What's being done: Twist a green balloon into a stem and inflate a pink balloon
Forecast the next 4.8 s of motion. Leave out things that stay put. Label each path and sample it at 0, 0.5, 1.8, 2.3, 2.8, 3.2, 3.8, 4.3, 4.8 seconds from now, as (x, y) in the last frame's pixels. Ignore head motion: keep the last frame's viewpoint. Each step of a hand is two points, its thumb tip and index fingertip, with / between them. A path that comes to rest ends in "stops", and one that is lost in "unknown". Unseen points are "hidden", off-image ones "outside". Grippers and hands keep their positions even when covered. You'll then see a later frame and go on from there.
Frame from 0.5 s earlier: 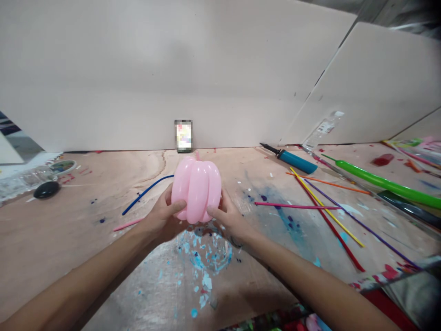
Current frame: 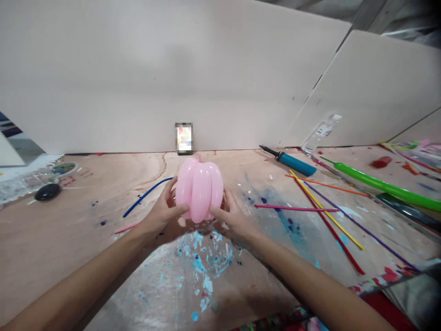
pink balloon flower: (199, 189) (201, 192) (200, 191) (200, 189) (186, 187) (198, 189) hidden hidden hidden
right hand: (210, 208)/(214, 182) (212, 204)/(224, 175) (213, 204)/(216, 180) (208, 208)/(207, 188) (202, 221)/(198, 206) (217, 202)/(216, 189) (279, 182)/(276, 181) (200, 237)/(194, 240) (203, 242)/(196, 247)

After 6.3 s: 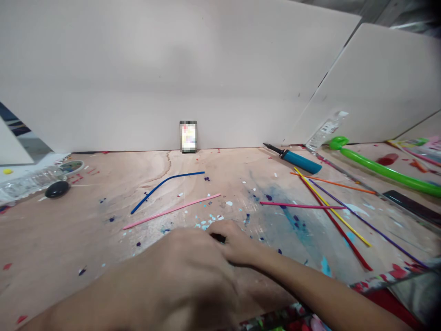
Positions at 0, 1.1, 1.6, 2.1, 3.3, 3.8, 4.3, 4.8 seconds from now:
uninflated light pink balloon: (172, 211) (172, 211) (189, 199) (182, 175) (161, 203) (160, 202) (167, 195) (155, 199)
blue and black hand pump: (296, 160) (296, 160) (296, 160) (296, 160) (296, 160) (296, 160) (274, 172) (246, 187)
left hand: (227, 302)/(249, 328) (190, 201)/(193, 195) (186, 197)/(186, 199) (181, 178)/(181, 183) (201, 208)/(198, 211) (201, 205)/(199, 209) (202, 203)/(205, 204) (198, 204)/(199, 204)
right hand: (208, 240)/(207, 248) (210, 233)/(209, 239) (213, 212)/(207, 204) (216, 170)/(218, 178) (266, 204)/(264, 202) (266, 186)/(265, 188) unknown

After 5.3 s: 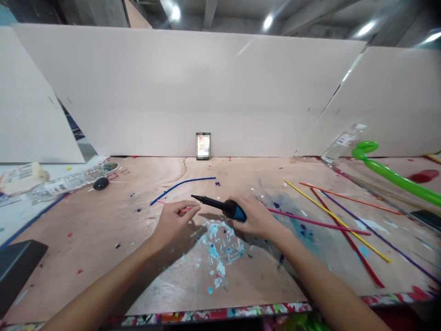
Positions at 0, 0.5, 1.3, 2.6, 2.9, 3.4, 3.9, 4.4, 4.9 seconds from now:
uninflated light pink balloon: (164, 203) (170, 204) stops
blue and black hand pump: (233, 211) (240, 213) (238, 215) stops
left hand: (199, 206)/(200, 210) (192, 212)/(192, 214) (193, 214)/(193, 216) (192, 217)/(194, 218) stops
right hand: (234, 220)/(229, 204) (238, 221)/(231, 207) (236, 223)/(229, 209) (240, 225)/(228, 209) stops

